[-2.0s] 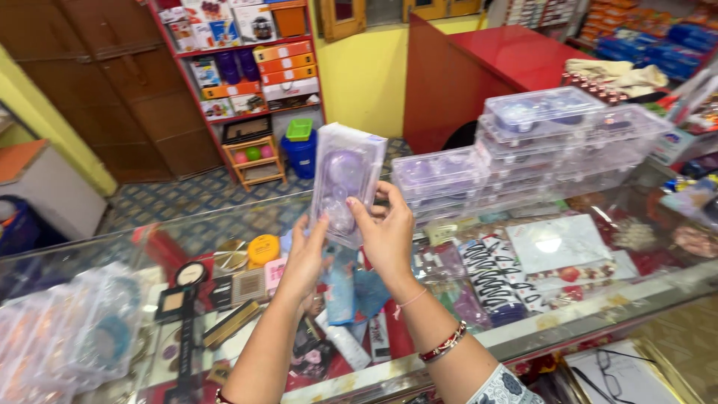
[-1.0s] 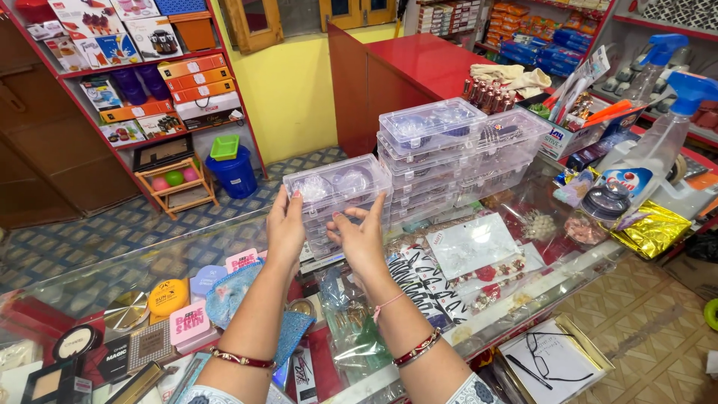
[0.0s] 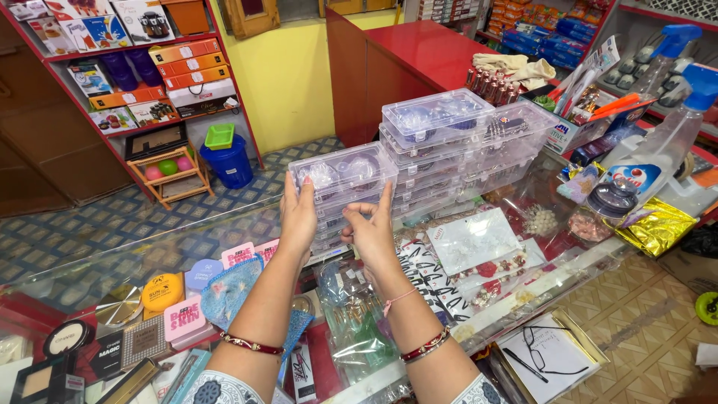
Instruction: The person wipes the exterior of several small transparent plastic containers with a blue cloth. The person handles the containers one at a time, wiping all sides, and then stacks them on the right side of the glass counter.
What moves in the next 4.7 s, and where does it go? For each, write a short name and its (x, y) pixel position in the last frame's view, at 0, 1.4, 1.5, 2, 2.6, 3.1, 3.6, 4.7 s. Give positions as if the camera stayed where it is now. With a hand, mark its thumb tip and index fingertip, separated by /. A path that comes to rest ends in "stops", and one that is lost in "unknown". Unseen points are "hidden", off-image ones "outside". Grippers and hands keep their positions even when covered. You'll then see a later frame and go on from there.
blue patterned cloth: (236, 294) (236, 294) (236, 294) (236, 294) (216, 308) (99, 398) (148, 334) (124, 338)
left hand: (307, 179)/(288, 171) (122, 340)/(73, 316) (84, 364)/(16, 343) outside (120, 377)/(96, 351) (147, 366)/(71, 332) (152, 371)/(66, 334) (160, 374)/(87, 333)
right hand: (349, 212)/(394, 186) (149, 346)/(144, 302) (118, 370)/(113, 322) outside/(61, 361) (225, 325)/(226, 283) (92, 372)/(106, 353) (142, 297)/(145, 268) (140, 315)/(141, 286)

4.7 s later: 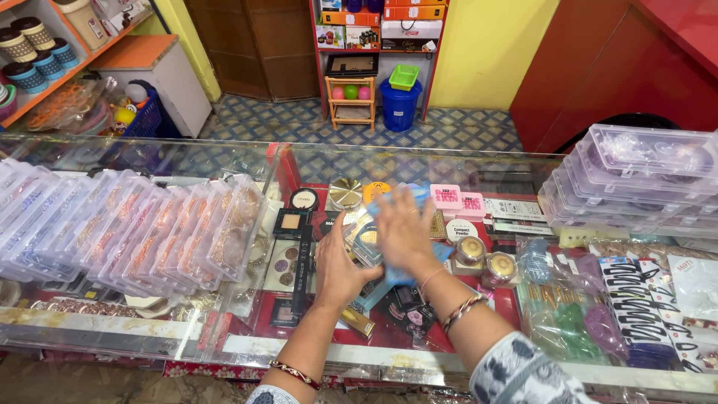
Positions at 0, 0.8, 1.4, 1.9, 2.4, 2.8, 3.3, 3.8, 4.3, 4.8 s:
clear plastic box with teal bangles: (374, 230) (374, 235) (378, 233) (383, 225) (393, 216) (398, 214) (393, 211) (386, 227) (394, 238) (404, 230)
blue patterned cloth: (406, 230) (401, 221) (404, 220) (417, 223) (359, 228) (360, 225) (376, 225) (418, 238) (430, 242) (382, 261)
left hand: (382, 270)/(342, 213) (384, 273)/(339, 212) (385, 271)/(341, 211) (376, 251)/(330, 203) (366, 257)/(354, 225) (364, 256)/(356, 234) (365, 258)/(355, 230) (369, 253)/(355, 232) (391, 269)/(362, 220) (372, 262)/(335, 209)
right hand: (379, 216)/(380, 192) (386, 206)/(383, 187) (385, 205)/(386, 183) (418, 188)/(425, 187) (375, 230)/(364, 218) (373, 240)/(363, 231) (374, 233)/(370, 226) (429, 192)/(423, 189) (445, 219)/(439, 215) (369, 237)/(366, 215)

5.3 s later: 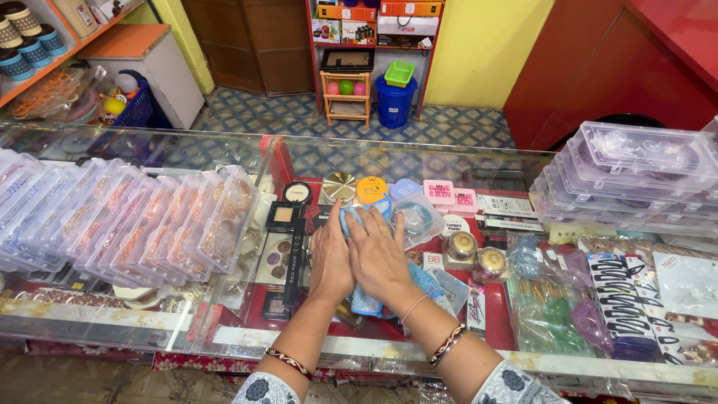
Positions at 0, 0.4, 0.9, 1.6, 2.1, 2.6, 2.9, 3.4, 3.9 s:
clear plastic box with teal bangles: (398, 222) (386, 234) (381, 230) (388, 226) (396, 211) (387, 205) (388, 203) (397, 196) (379, 197)
blue patterned cloth: (372, 252) (407, 230) (399, 233) (417, 247) (449, 225) (424, 185) (419, 180) (469, 222) (421, 242)
left hand: (362, 247)/(334, 197) (384, 264)/(336, 197) (383, 257)/(333, 199) (382, 267)/(352, 200) (389, 227)/(369, 182) (388, 201)/(386, 184) (388, 196)/(390, 175) (398, 206)/(385, 184) (358, 205)/(343, 196)
right hand: (356, 241)/(355, 213) (401, 208)/(405, 189) (392, 208)/(394, 189) (424, 219)/(436, 212) (414, 204)/(408, 177) (411, 218)/(399, 180) (405, 217)/(393, 181) (429, 213)/(421, 166) (423, 220)/(430, 178)

